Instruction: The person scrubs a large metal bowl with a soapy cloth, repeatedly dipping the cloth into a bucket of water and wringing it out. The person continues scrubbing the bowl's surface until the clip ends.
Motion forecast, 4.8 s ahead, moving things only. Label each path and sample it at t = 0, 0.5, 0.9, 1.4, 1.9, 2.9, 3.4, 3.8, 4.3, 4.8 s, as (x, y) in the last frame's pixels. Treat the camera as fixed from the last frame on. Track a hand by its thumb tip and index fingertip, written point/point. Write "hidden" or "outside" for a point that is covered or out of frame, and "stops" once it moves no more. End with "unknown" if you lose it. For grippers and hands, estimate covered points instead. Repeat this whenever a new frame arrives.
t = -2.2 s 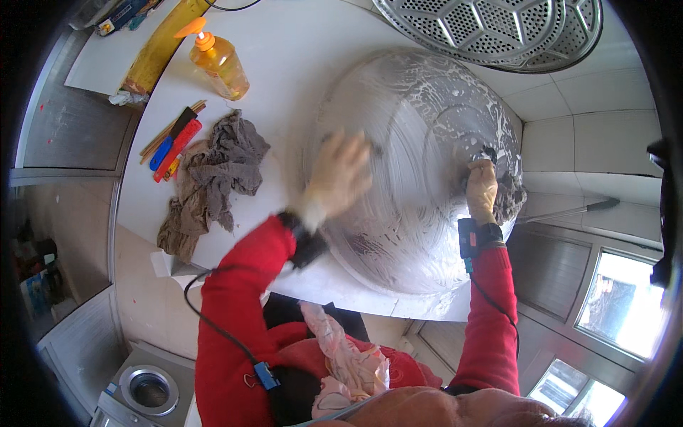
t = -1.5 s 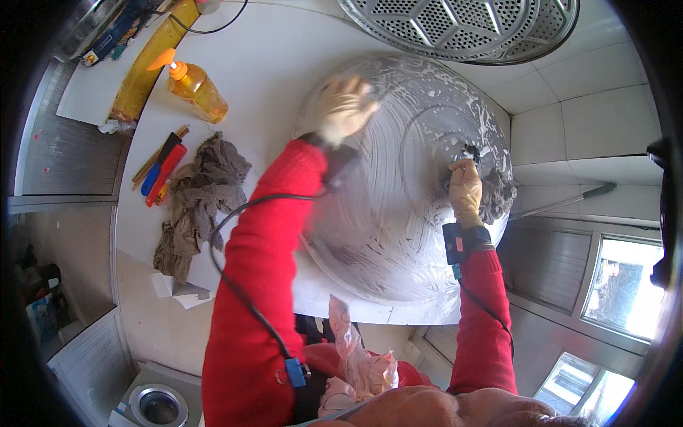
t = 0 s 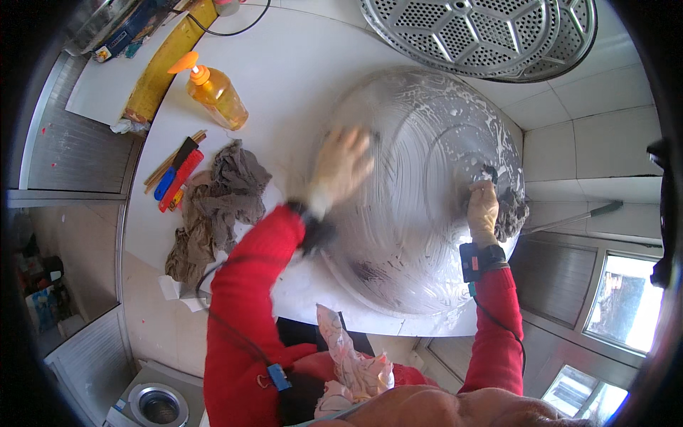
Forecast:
dark scouring pad: (361, 142) (377, 144) (376, 194) (389, 243) (389, 249) (380, 259) (381, 251) (402, 299) (392, 287) (400, 273)
left hand: (373, 164)/(366, 141) (389, 171)/(389, 146) (383, 220)/(379, 191) (398, 263)/(399, 234) (408, 269)/(398, 243) (395, 272)/(376, 250) (371, 264)/(372, 237) (426, 314)/(397, 292) (420, 300)/(395, 276) (421, 295)/(401, 263)
right hand: (478, 189)/(473, 187) (475, 187)/(471, 186) (476, 186)/(472, 185) (472, 177)/(470, 174) (471, 170)/(470, 165) (474, 168)/(473, 164) (472, 164)/(470, 158) (472, 163)/(470, 159) (472, 166)/(470, 162) (468, 168)/(467, 165)

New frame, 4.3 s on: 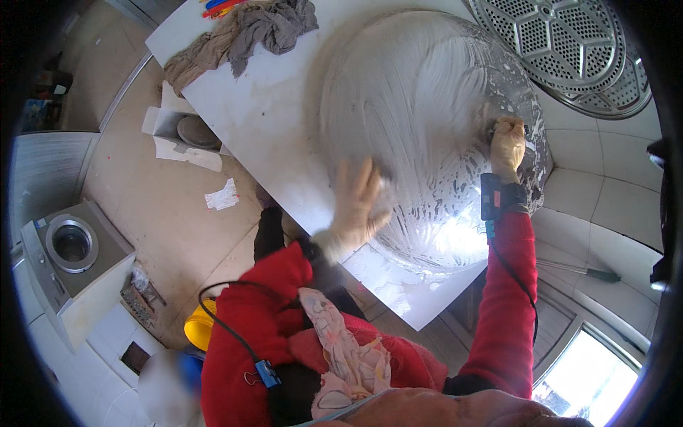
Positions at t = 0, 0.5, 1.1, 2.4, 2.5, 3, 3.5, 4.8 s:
dark scouring pad: (374, 177) (392, 160) (398, 82) (410, 161) (433, 77) (455, 86) (465, 87) (375, 69)
left hand: (396, 214)/(383, 166) (403, 201)/(398, 153) (414, 121)/(410, 89) (390, 187)/(411, 157) (432, 92)/(441, 83) (444, 119)/(462, 108) (453, 112)/(469, 103) (364, 91)/(382, 71)
right hand: (506, 120)/(505, 121) (502, 119)/(501, 121) (501, 118)/(499, 119) (497, 123)/(495, 122) (498, 128)/(495, 126) (500, 145)/(497, 142) (499, 158)/(496, 153) (500, 157)/(496, 152)

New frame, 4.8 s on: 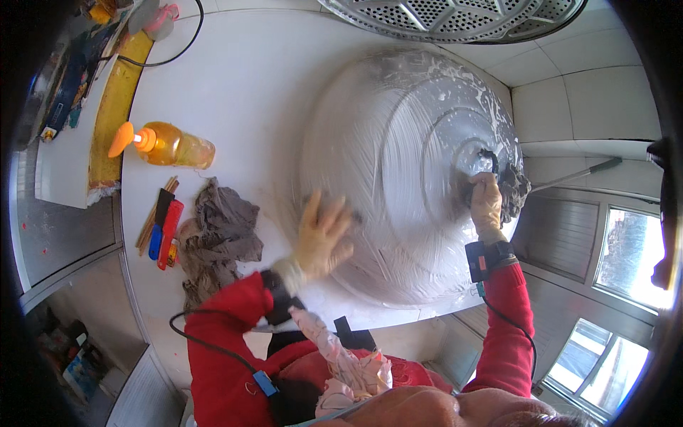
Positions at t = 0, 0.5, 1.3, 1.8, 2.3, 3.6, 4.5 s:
dark scouring pad: (339, 215) (376, 223) (383, 190) (386, 122) (384, 98) (386, 77) (357, 80)
left hand: (352, 248)/(345, 210) (390, 256)/(387, 216) (318, 230)/(309, 203) (321, 231)/(309, 201) (321, 233)/(309, 201) (317, 234)/(307, 205) (323, 236)/(309, 206)
right hand: (479, 184)/(473, 180) (478, 179)/(473, 176) (377, 205)/(364, 185) (375, 153)/(375, 125) (367, 138)/(361, 112) (372, 104)/(364, 84) (348, 96)/(340, 88)

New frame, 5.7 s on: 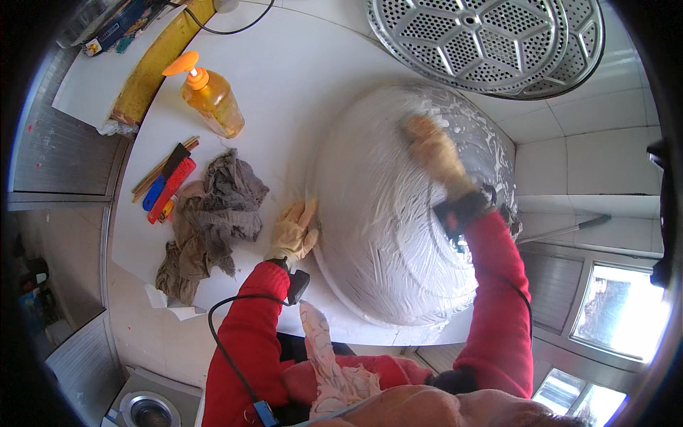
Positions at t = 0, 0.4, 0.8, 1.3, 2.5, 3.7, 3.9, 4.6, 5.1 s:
dark scouring pad: (416, 127) (365, 150) (352, 153) (355, 120) (379, 183) (396, 119) (358, 158) (403, 93) (432, 100)
right hand: (412, 148)/(403, 128) (381, 142)/(370, 131) (353, 161)/(337, 148) (351, 133)/(347, 129) (375, 183)/(366, 171) (389, 141)/(383, 124) (363, 174)/(349, 160) (387, 102)/(387, 93) (416, 107)/(415, 95)

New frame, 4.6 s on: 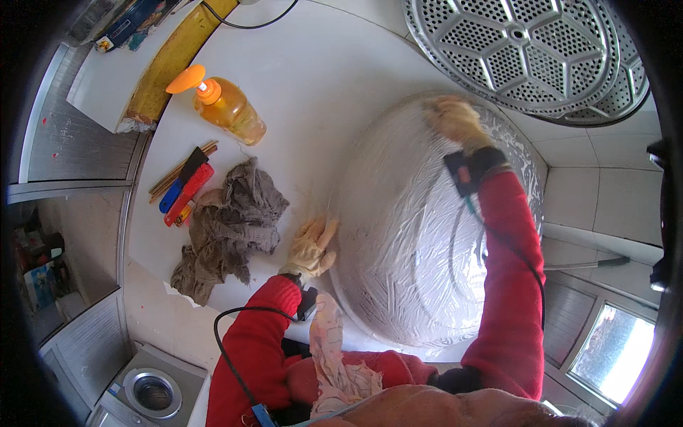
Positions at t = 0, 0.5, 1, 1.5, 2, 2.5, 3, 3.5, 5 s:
dark scouring pad: (440, 109) (470, 120) (473, 158) (439, 182) (416, 153) (409, 144) (373, 153) (362, 183) (406, 249)
right hand: (422, 117)/(423, 106) (452, 127)/(452, 111) (457, 178)/(466, 151) (421, 215)/(428, 185) (410, 191)/(404, 161) (412, 174)/(402, 150) (373, 179)/(373, 166) (352, 192)/(357, 180) (394, 249)/(395, 227)

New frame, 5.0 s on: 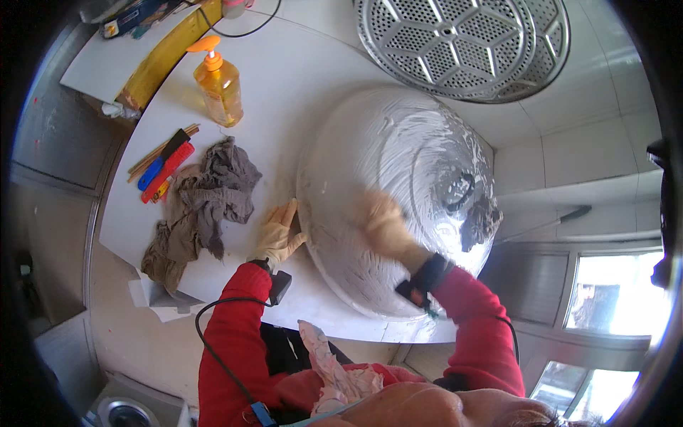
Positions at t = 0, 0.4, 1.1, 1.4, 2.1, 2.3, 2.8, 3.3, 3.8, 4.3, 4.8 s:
dark scouring pad: (371, 207) (335, 147) (331, 158) (359, 169) (338, 187) (333, 217) (389, 168) (390, 137) (397, 205) (360, 222) (370, 196)
left hand: (306, 235)/(295, 201) (311, 239)/(301, 211) (306, 231)/(302, 204) (310, 237)/(300, 205) (307, 238)/(304, 211) (305, 236)/(305, 212) (305, 237)/(304, 209) (307, 238)/(304, 210) (306, 236)/(300, 210) stops
right hand: (360, 208)/(358, 190) (332, 173)/(325, 156) (333, 194)/(320, 177) (357, 198)/(348, 177) (336, 209)/(330, 186) (318, 230)/(310, 209) (373, 191)/(377, 170) (371, 159)/(376, 138) (381, 224)/(389, 203) (343, 249)/(353, 225) (351, 227)/(360, 201)

